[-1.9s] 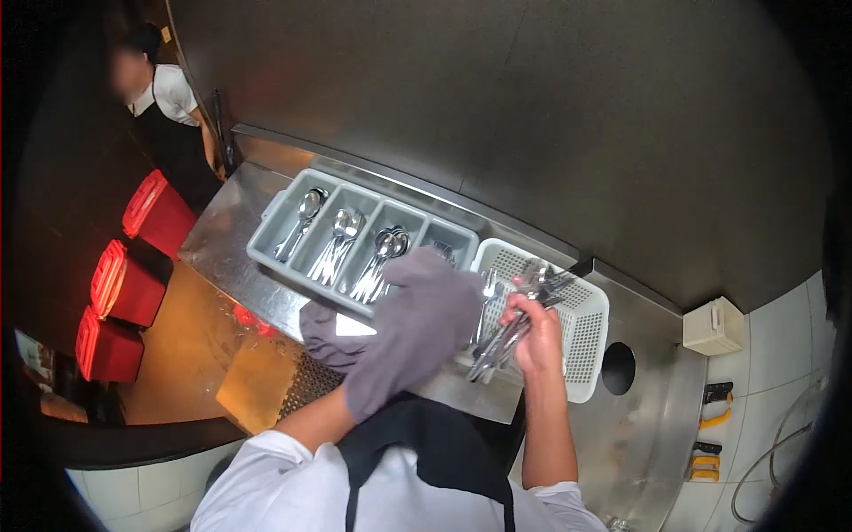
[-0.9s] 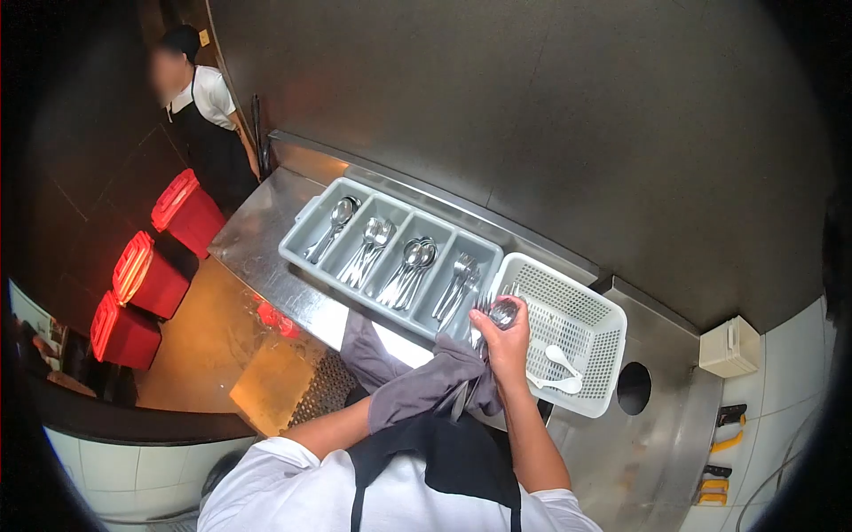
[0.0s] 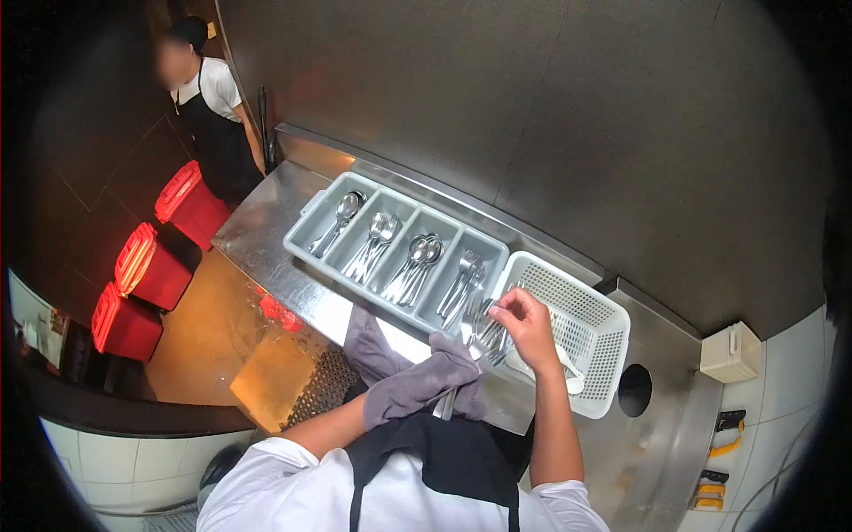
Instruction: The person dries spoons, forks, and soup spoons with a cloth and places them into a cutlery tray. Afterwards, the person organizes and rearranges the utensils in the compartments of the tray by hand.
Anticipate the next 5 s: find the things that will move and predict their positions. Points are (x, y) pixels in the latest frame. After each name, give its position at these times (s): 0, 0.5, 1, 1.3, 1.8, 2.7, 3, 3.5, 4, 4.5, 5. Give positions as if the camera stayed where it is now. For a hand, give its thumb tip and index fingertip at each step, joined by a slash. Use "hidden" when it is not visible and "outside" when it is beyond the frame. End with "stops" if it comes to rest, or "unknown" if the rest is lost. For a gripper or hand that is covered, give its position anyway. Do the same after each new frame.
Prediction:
grey drying cloth: (413, 376) (413, 368) (416, 370) (414, 369) (406, 370) (227, 342) (248, 382) (332, 336) (298, 298) (309, 300) (362, 330)
large bunch of metal forks and spoons: (474, 343) (455, 327) (468, 337) (468, 337) (457, 338) (95, 227) (101, 294) (289, 271) (304, 262) (328, 256) (373, 303)
left hand: (468, 376)/(466, 386) (465, 355)/(461, 368) (455, 367)/(456, 367) (443, 363)/(444, 363) (464, 362)/(469, 367) (112, 229)/(124, 231) (108, 292)/(113, 308) (306, 318)/(305, 319) (298, 304)/(290, 306) (320, 298)/(309, 308) (366, 332)/(364, 333)
right hand: (495, 315)/(502, 314) (476, 329)/(481, 315) (491, 314)/(496, 303) (479, 327)/(484, 309) (479, 320)/(481, 303) (407, 399)/(406, 378) (476, 356)/(453, 379) (402, 314)/(384, 302) (351, 268)/(359, 264) (369, 273)/(368, 273) (430, 293)/(417, 294)

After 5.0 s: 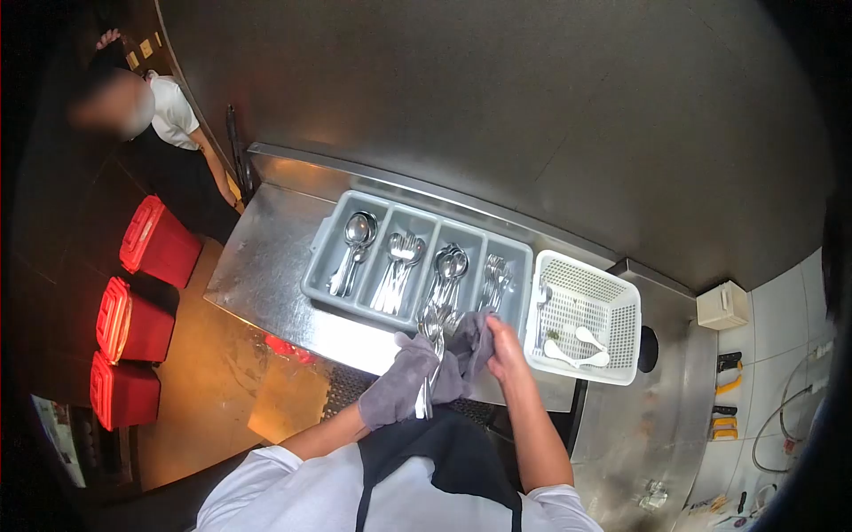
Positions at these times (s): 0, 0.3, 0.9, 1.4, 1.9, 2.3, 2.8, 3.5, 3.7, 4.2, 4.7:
grey drying cloth: (429, 370) (426, 370) (405, 371) (401, 370) (414, 373) (418, 370) (403, 372) (351, 377) (341, 382) (376, 374) (413, 374)
large bunch of metal forks and spoons: (434, 340) (435, 338) (411, 335) (399, 333) (421, 336) (431, 333) (406, 332) (338, 342) (336, 345) (389, 339) (424, 335)
left hand: (436, 371)/(435, 373) (438, 371)/(436, 371) (421, 383)/(423, 376) (415, 383)/(415, 380) (434, 379)/(434, 382) (434, 370)/(433, 375) (411, 387)/(415, 376) (357, 378)/(361, 374) (349, 376)/(357, 378) (384, 383)/(384, 376) (420, 378)/(426, 373)
right hand: (486, 317)/(472, 319) (484, 331)/(471, 328) (436, 342)/(441, 332) (467, 328)/(458, 330) (466, 329)/(457, 329) (452, 344)/(451, 336) (475, 313)/(467, 310) (388, 312)/(378, 316) (378, 331)/(368, 331) (419, 310)/(412, 313) (452, 336)/(444, 330)

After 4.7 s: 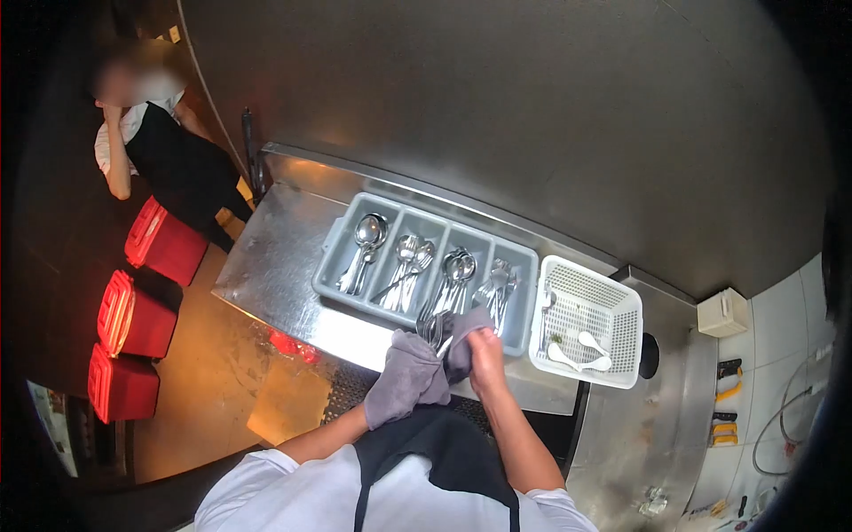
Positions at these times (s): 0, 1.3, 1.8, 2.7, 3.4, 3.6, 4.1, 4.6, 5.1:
grey drying cloth: (422, 370) (416, 369) (442, 373) (424, 368) (442, 367) (436, 367) (413, 360) (375, 366) (371, 366)
large bunch of metal forks and spoons: (434, 332) (424, 326) (452, 332) (445, 322) (464, 330) (453, 329) (419, 322) (379, 317) (381, 315)
left hand: (429, 374)/(434, 370) (428, 375)/(433, 363) (457, 376)/(455, 373) (443, 377)/(438, 366) (460, 383)/(457, 374) (454, 381)/(453, 366) (420, 375)/(421, 359) (386, 361)/(392, 361) (388, 356)/(392, 364)
right hand: (461, 333)/(453, 328) (454, 341)/(446, 338) (492, 327)/(480, 326) (465, 333)/(458, 329) (480, 335)/(476, 330) (469, 335)/(472, 325) (468, 307)/(462, 305) (399, 328)/(392, 329) (389, 332)/(388, 327)

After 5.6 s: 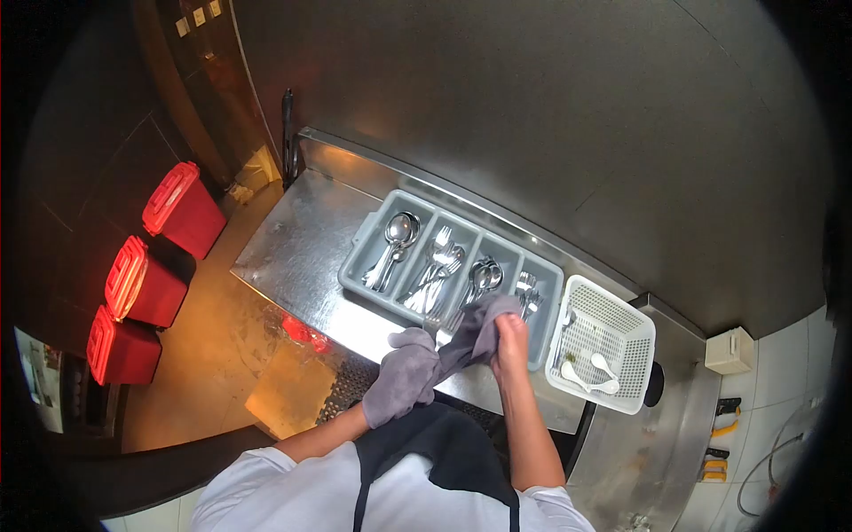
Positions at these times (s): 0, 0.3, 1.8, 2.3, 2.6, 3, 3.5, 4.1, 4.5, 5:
grey drying cloth: (426, 364) (420, 371) (404, 359) (335, 343) (346, 347) (399, 357) (410, 363) (472, 366) (469, 378) (463, 339)
small bunch of metal forks and spoons: (563, 335) (563, 335) (563, 335) (563, 335) (563, 335) (564, 335) (575, 329) (544, 354) (516, 382) (501, 306)
left hand: (421, 361)/(417, 357) (435, 373)/(426, 365) (409, 358)/(407, 353) (315, 287)/(301, 267) (345, 313)/(317, 277) (406, 348)/(399, 311) (420, 334)/(406, 316) (515, 375)/(518, 367) (522, 386)/(513, 394) (500, 335)/(500, 324)
right hand: (488, 316)/(484, 313) (461, 326)/(454, 326) (439, 305)/(430, 310) (527, 338)/(526, 332) (565, 337)/(567, 342) (561, 328)/(566, 335) (575, 324)/(580, 324) (531, 348)/(537, 351) (520, 361)/(517, 369) (474, 395)/(472, 352)

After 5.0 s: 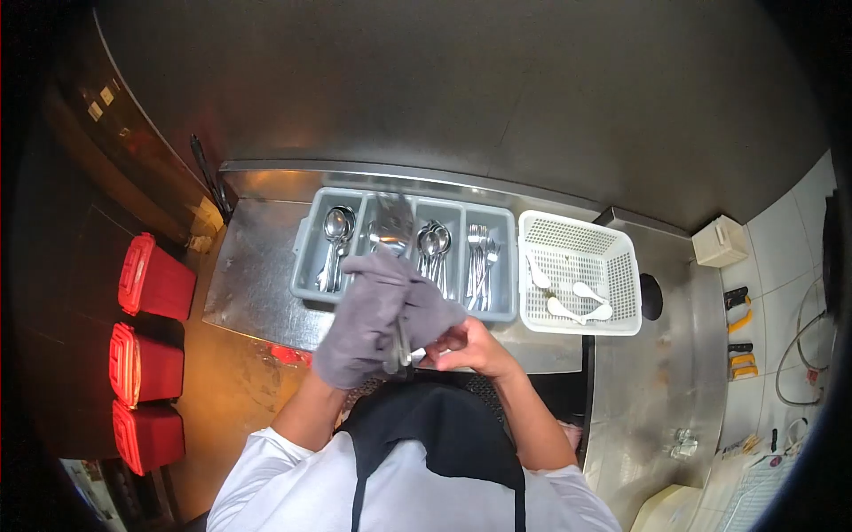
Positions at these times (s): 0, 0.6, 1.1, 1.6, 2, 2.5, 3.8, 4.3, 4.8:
grey drying cloth: (379, 317) (189, 321) (366, 358) (368, 347) (344, 360) (321, 362) (403, 348) (421, 348) (411, 348)
small bunch of metal forks and spoons: (394, 273) (100, 280) (303, 312) (368, 312) (337, 325) (302, 328) (410, 317) (432, 310) hidden
left hand: (417, 301)/(417, 289) (108, 275)/(110, 257) (325, 330)/(340, 320) (363, 347)/(347, 334) (334, 360)/(319, 351) (318, 372)/(315, 373) (402, 349)/(401, 333) (415, 343)/(408, 337) (427, 354)/(414, 333)
right hand: (432, 367)/(420, 324) (417, 379)/(422, 363) (402, 359)/(395, 358) (395, 297)/(390, 292) (402, 260)/(391, 258) (331, 316)/(326, 323) (439, 306)/(428, 301) (458, 309)/(449, 305) (446, 309)/(436, 307)

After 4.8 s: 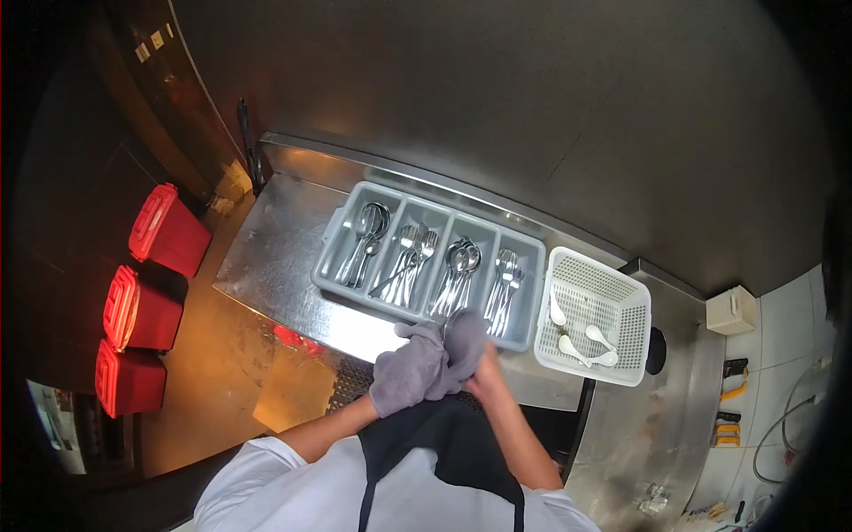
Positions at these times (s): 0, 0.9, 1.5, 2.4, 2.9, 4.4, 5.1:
grey drying cloth: (426, 362) (436, 363) (436, 363) (413, 338) (398, 326) (336, 374) (483, 356)
stacked white soup spoons: (555, 310) (555, 310) (555, 310) (555, 310) (555, 310) (558, 313) (490, 347)
left hand: (442, 371)/(433, 348) (448, 388)/(450, 375) (462, 383)/(450, 359) (394, 295)/(390, 296) (398, 279)/(402, 259) (314, 356)/(280, 335) (508, 338)/(507, 327)
right hand: (468, 331)/(458, 326) (469, 333)/(465, 326) (481, 330)/(470, 325) (452, 360)/(444, 355) (455, 366)/(446, 362) (565, 308)/(565, 306) (534, 346)/(532, 335)

